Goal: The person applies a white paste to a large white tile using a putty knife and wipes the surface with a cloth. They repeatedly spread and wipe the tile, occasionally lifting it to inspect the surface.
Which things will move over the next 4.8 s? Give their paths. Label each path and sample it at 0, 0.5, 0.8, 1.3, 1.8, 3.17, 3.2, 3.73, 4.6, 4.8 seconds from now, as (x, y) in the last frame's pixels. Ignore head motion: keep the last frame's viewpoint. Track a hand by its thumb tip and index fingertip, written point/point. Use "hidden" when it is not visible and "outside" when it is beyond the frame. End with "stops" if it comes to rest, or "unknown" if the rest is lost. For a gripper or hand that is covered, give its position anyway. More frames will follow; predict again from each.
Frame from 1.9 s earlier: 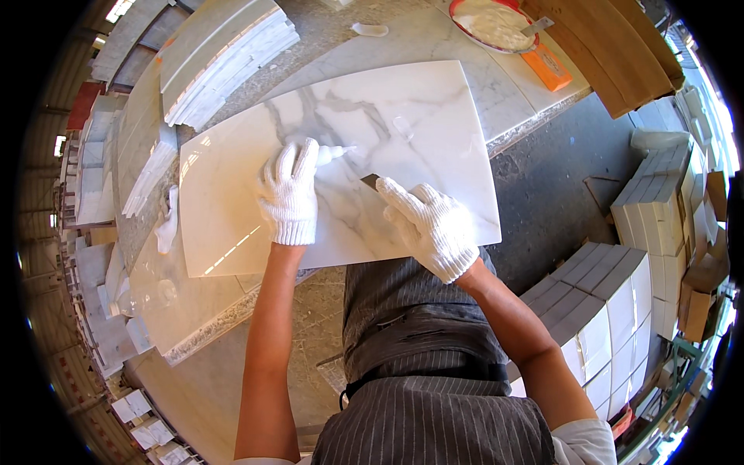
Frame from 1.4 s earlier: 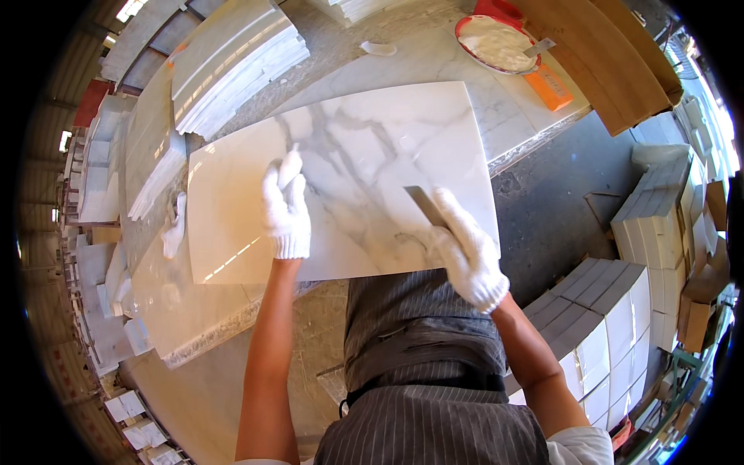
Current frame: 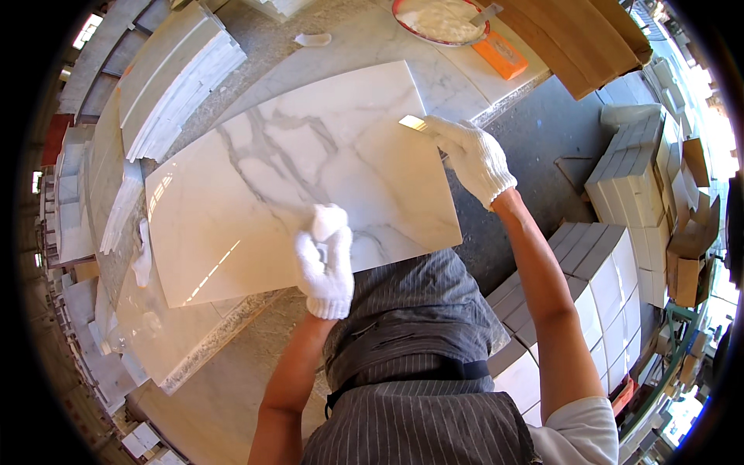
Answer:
flat metal scraper blade: (417, 124) (417, 129) (422, 138) (422, 140) (417, 128) (386, 135) (382, 138) (366, 137) (358, 135) (351, 127)
small white squeeze bottle: (328, 221) (370, 228) (368, 231) (374, 232) (374, 234) (225, 184) (219, 182) (216, 174) (220, 174) (223, 169)
left hand: (344, 231)/(322, 211) (385, 234)/(358, 213) (382, 237)/(356, 216) (388, 232)/(361, 214) (383, 240)/(361, 219) (236, 189)/(223, 182) (231, 186)/(218, 179) (228, 176)/(214, 172) (231, 176)/(221, 173) (236, 173)/(226, 171)
right hand: (448, 142)/(433, 123) (449, 148)/(432, 128) (451, 156)/(436, 133) (450, 163)/(432, 140) (446, 145)/(433, 125) (400, 162)/(404, 132) (395, 161)/(397, 130) (381, 164)/(378, 133) (367, 157)/(363, 124) (359, 154)/(355, 122)

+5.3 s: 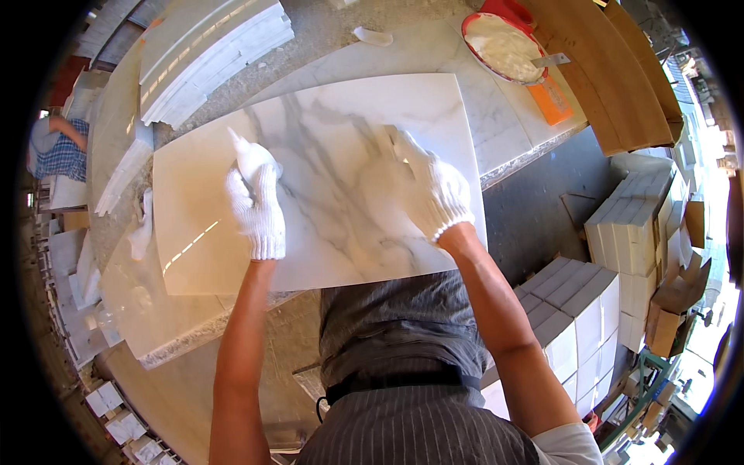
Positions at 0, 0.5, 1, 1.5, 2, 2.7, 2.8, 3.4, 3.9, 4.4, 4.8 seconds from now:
flat metal scraper blade: (394, 142) (410, 139) (359, 154) (349, 160) (359, 165) (332, 199) (375, 205) (354, 183) (286, 300) (344, 144) (335, 146)
small white squeeze bottle: (251, 157) (252, 149) (258, 148) (257, 152) (256, 153) (254, 148) (253, 147) (244, 154) (226, 157) (234, 152) (235, 151)
left hand: (267, 166)/(253, 157) (268, 159)/(251, 150) (272, 159)/(255, 151) (271, 163)/(255, 153) (269, 162)/(254, 152) (269, 158)/(254, 147) (268, 158)/(253, 149) (255, 163)/(242, 155) (230, 166)/(238, 155) (245, 163)/(245, 153) (248, 162)/(245, 152)
right hand: (404, 168)/(403, 135) (416, 171)/(414, 140) (374, 191)/(368, 146) (362, 191)/(358, 150) (365, 193)/(364, 158) (356, 219)/(343, 179) (389, 235)/(381, 198) (378, 219)/(365, 211) (316, 299)/(306, 288) (376, 161)/(366, 146) (366, 160)/(349, 144)

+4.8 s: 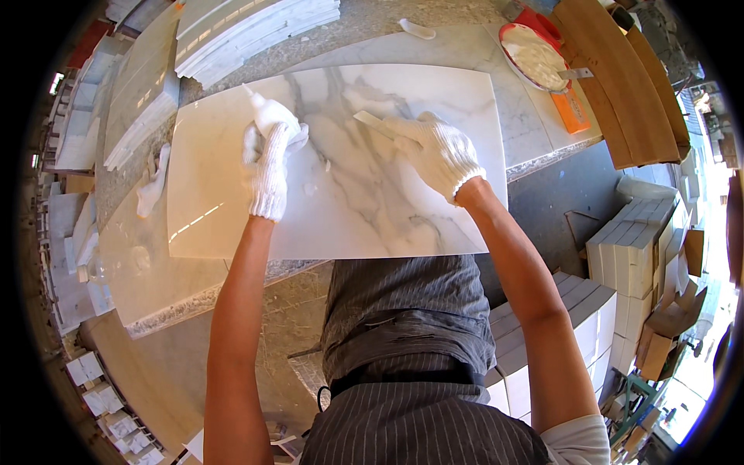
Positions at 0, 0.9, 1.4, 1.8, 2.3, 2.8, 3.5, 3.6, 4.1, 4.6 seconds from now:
flat metal scraper blade: (372, 122) (372, 125) (368, 123) (366, 129) (369, 123) (379, 191) (424, 190) (429, 182) (443, 149) (439, 131)
small white squeeze bottle: (270, 114) (271, 116) (270, 115) (271, 115) (270, 115) (269, 120) (361, 156) (371, 145) (332, 128) (408, 183)
left hand: (282, 126)/(278, 117) (280, 127)/(280, 120) (280, 124)/(279, 117) (282, 126)/(278, 117) (280, 126)/(279, 118) (280, 128)/(277, 121) (357, 175)/(347, 156) (374, 168)/(364, 149) (346, 147)/(336, 125) (416, 205)/(410, 182)
right hand: (402, 138)/(386, 123) (396, 141)/(386, 129) (402, 137)/(387, 127) (403, 135)/(386, 125) (405, 136)/(387, 123) (424, 205)/(404, 182) (442, 208)/(435, 198) (446, 211)/(441, 193) (457, 176)/(447, 170) (439, 209)/(436, 181)

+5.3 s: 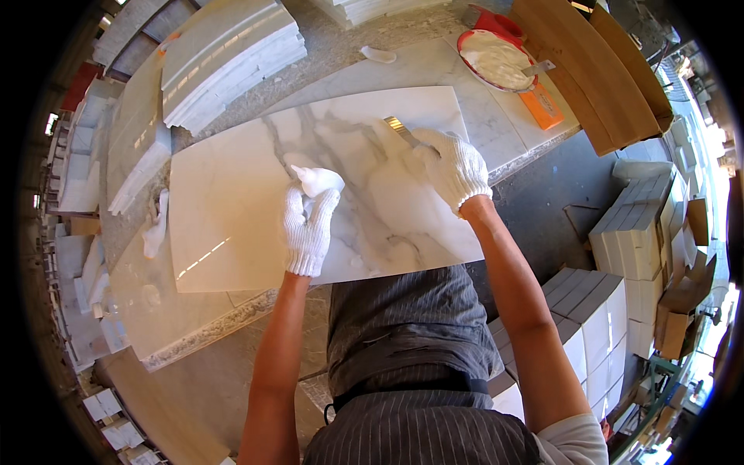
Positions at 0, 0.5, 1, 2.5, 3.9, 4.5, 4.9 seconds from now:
flat metal scraper blade: (402, 131) (395, 127) (392, 127) (387, 131) (451, 170) (467, 154) (419, 169)
small white squeeze bottle: (317, 180) (319, 180) (320, 181) (317, 179) (304, 177) (313, 177) (353, 193)
left hand: (330, 193)/(316, 178) (332, 193)/(316, 178) (333, 193)/(320, 179) (330, 192)/(317, 176) (319, 185)/(304, 175) (327, 189)/(312, 173) (369, 210)/(356, 186)
right hand: (428, 150)/(423, 138) (417, 147)/(411, 130) (414, 147)/(408, 131) (414, 145)/(403, 131) (468, 202)/(460, 192) (486, 178)/(481, 164) (449, 202)/(446, 174)

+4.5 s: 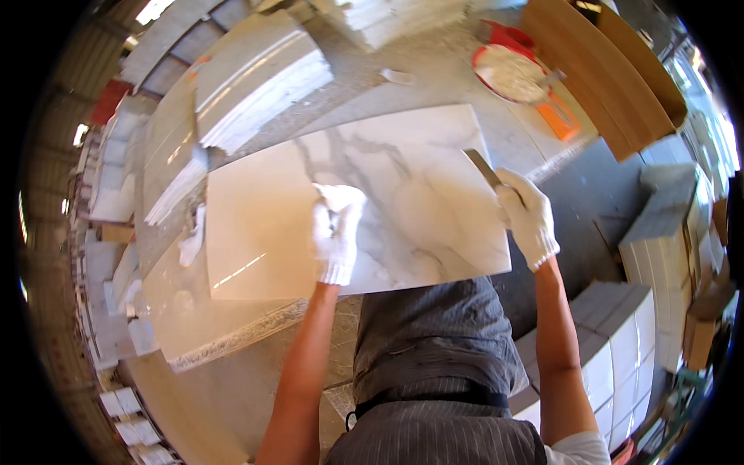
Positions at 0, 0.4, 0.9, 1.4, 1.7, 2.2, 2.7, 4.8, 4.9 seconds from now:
flat metal scraper blade: (484, 169) (437, 186) (445, 239) (475, 167) (469, 165) (467, 174) (464, 169) (632, 219) (643, 244)
small white squeeze bottle: (339, 196) (378, 211) (442, 260) (362, 224) (367, 222) (370, 223) hidden (438, 76) (438, 76)
left hand: (353, 207)/(338, 193) (391, 226)/(379, 204) (444, 268)/(447, 253) (375, 230)/(364, 211) (381, 232)/(366, 209) (382, 232)/(365, 207) unknown
right hand: (503, 191)/(498, 177) (466, 216)/(463, 189) (477, 258)/(472, 236) (503, 181)/(495, 171) (498, 179)/(490, 169) (498, 188)/(487, 177) (496, 179)/(486, 173) (615, 243)/(611, 225) (628, 258)/(625, 244)

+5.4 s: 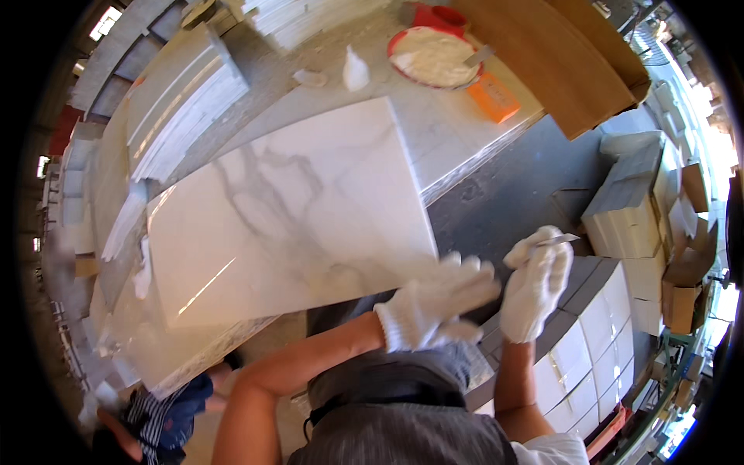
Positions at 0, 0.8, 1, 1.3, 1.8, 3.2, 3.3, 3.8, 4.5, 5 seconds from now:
white marble tile with grey veins: (287, 215) (287, 215) (287, 215) (287, 215) (287, 215) (287, 215) (287, 215) (287, 215) (287, 209) (322, 219)
flat metal scraper blade: (557, 241) (506, 223) (524, 223) (516, 235) (553, 243) (501, 246) (507, 245) (518, 240) (435, 224) (503, 218)
left hand: (476, 324)/(492, 273) (417, 324)/(421, 280) (391, 265)/(385, 223) (373, 153)/(356, 116) (380, 264)/(375, 219) (292, 259)/(277, 230) (264, 236)/(246, 211) (319, 343)/(310, 328) (172, 282)/(162, 279) (203, 296)/(187, 290)
right hand: (547, 251)/(542, 235) (496, 257)/(487, 235) (512, 253)/(504, 236) (505, 263)/(496, 250) (535, 270)/(528, 252) (485, 273)/(477, 257) (492, 274)/(482, 259) (506, 261)/(495, 255) (438, 253)/(431, 250) (502, 245)/(493, 241)

